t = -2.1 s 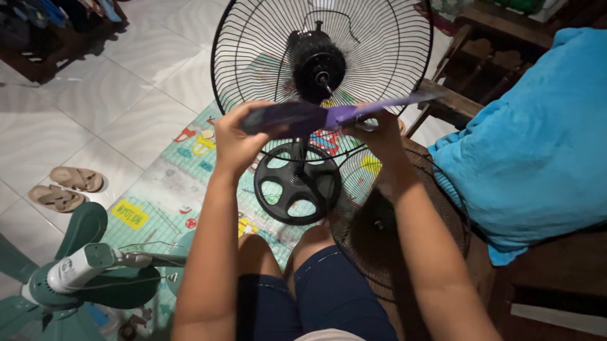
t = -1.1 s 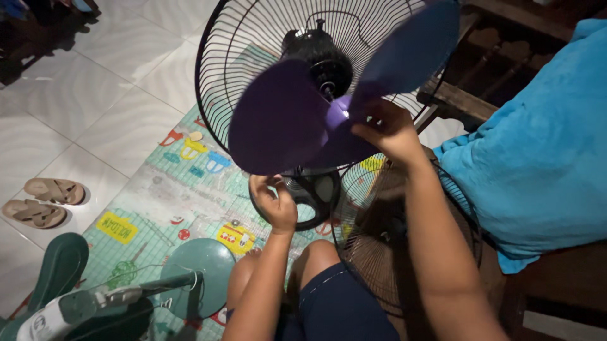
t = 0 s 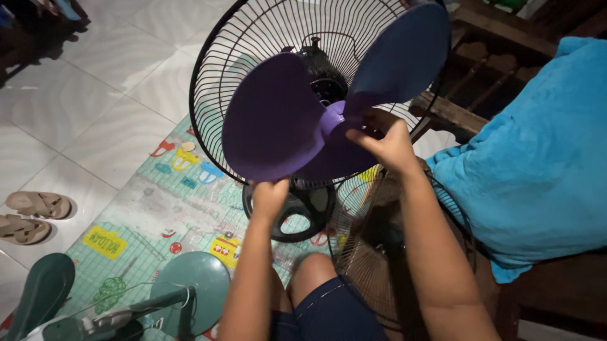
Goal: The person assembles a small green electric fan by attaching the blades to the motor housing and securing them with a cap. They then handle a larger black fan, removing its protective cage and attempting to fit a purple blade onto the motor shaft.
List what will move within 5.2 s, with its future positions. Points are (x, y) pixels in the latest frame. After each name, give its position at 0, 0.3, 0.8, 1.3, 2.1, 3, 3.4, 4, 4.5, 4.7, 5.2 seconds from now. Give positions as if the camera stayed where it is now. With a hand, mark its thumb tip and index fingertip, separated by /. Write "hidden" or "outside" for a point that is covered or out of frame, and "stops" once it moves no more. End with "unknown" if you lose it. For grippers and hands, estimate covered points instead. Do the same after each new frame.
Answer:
purple three-blade fan propeller: (337, 121) (335, 129) (332, 123) (323, 120) (318, 123) (321, 128) (318, 132) (318, 127) (321, 139) (319, 134) (338, 155)
black stand fan with rear cage: (323, 87) (323, 87) (322, 87) (311, 84) (307, 86) (311, 91) (309, 91) (312, 92) (310, 97) (311, 93) (320, 96)
left hand: (288, 173)/(285, 164) (253, 186)/(215, 187) (272, 178)/(252, 169) (267, 178)/(245, 169) (262, 179)/(231, 167) (264, 179)/(235, 165) (266, 183)/(245, 168) (264, 182)/(236, 169) (264, 179)/(261, 170) (263, 176)/(246, 165) (269, 172)/(246, 158)
right hand: (351, 137)/(359, 117) (349, 143)/(358, 120) (346, 136)/(355, 115) (332, 131)/(341, 116) (327, 134)/(341, 114) (329, 136)/(346, 118) (326, 141)/(340, 110) (328, 139)/(341, 112) (333, 151)/(345, 127) (331, 146)/(343, 127) (346, 166)/(354, 143)

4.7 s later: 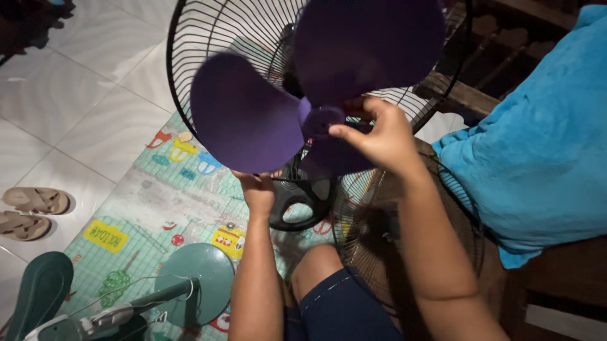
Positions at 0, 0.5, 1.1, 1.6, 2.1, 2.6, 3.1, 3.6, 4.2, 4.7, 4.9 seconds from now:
purple three-blade fan propeller: (321, 121) (342, 144) (343, 122) (339, 109) (334, 108) (335, 112) (336, 112) (333, 110) (337, 121) stops
black stand fan with rear cage: (311, 78) (325, 81) (329, 78) (332, 69) (327, 69) (326, 71) (325, 73) (323, 73) (315, 76) stops
left hand: (262, 167)/(244, 157) (269, 163)/(244, 149) (266, 164)/(257, 158) (267, 164)/(260, 157) (269, 167)/(254, 157) (270, 171)/(245, 160) (268, 176)/(241, 165) (268, 176)/(239, 165) (269, 172)/(236, 163) (277, 174)/(250, 163) (277, 175)/(249, 163)
right hand: (334, 135)/(347, 113) (350, 156)/(358, 130) (352, 140)/(361, 116) (352, 128)/(360, 109) (341, 119)/(352, 105) (343, 121)/(362, 98) (344, 123)/(360, 92) (342, 123)/(356, 90) (344, 134)/(355, 98) stops

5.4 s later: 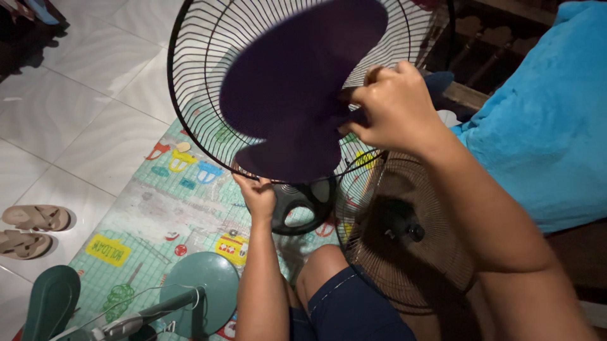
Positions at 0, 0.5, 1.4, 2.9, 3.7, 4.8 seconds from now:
purple three-blade fan propeller: (327, 118) (333, 124) (355, 127) (414, 176) (343, 125) (330, 116)
black stand fan with rear cage: (307, 78) (314, 83) (317, 74) (316, 88) (315, 80) (312, 76)
left hand: (264, 173)/(239, 160) (267, 171)/(243, 157) (268, 166)/(253, 158) (324, 115)/(334, 116) (259, 203)/(237, 192) (278, 192)/(263, 176)
right hand: (348, 129)/(346, 99) (352, 136)/(353, 103) (376, 129)/(367, 110) (432, 192)/(436, 165) (361, 142)/(369, 121) (340, 128)/(347, 110)

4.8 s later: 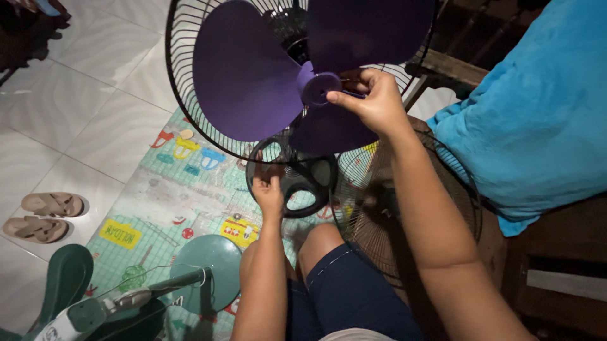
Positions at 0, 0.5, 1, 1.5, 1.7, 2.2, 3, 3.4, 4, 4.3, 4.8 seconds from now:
purple three-blade fan propeller: (320, 88) (310, 90) (312, 82) (335, 117) (329, 109) (322, 92) (318, 87) (318, 81) (314, 77) stops
left hand: (275, 170)/(260, 154) (273, 167)/(261, 157) (275, 166)/(269, 160) (275, 166)/(270, 159) (274, 164)/(267, 158) (275, 165)/(262, 156) (275, 166)/(264, 157) (276, 167)/(262, 151) (275, 167)/(264, 155) (273, 167)/(270, 163) (273, 166)/(262, 160)
right hand: (329, 98)/(337, 82) (321, 100)/(336, 76) (323, 91)/(331, 73) (352, 132)/(359, 106) (350, 125)/(357, 99) (341, 107)/(346, 82) (336, 99)/(346, 82) (329, 91)/(339, 76) (322, 85)/(340, 60) (322, 88)/(341, 63) (323, 88)/(337, 74)

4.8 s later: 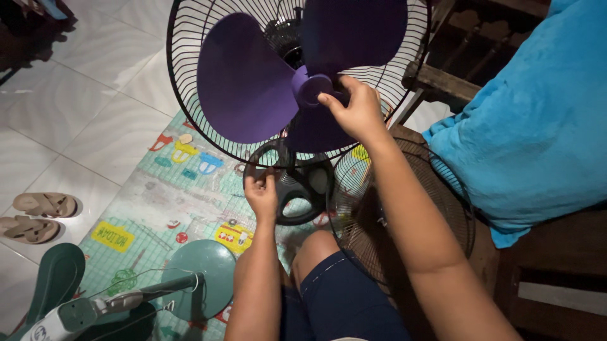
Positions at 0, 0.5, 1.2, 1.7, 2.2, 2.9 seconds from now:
black stand fan with rear cage: (294, 61) (302, 60) (303, 57) (307, 59) (311, 61) (304, 72)
left hand: (271, 174)/(260, 167) (271, 156)/(254, 142) (272, 155)/(254, 136) (276, 157)/(275, 150) (279, 157)/(274, 153) (270, 150)/(252, 138)
right hand: (322, 99)/(336, 87) (320, 107)/(338, 87) (317, 99)/(330, 88) (323, 102)/(344, 80) (317, 117)/(342, 77) (306, 124)/(312, 71)

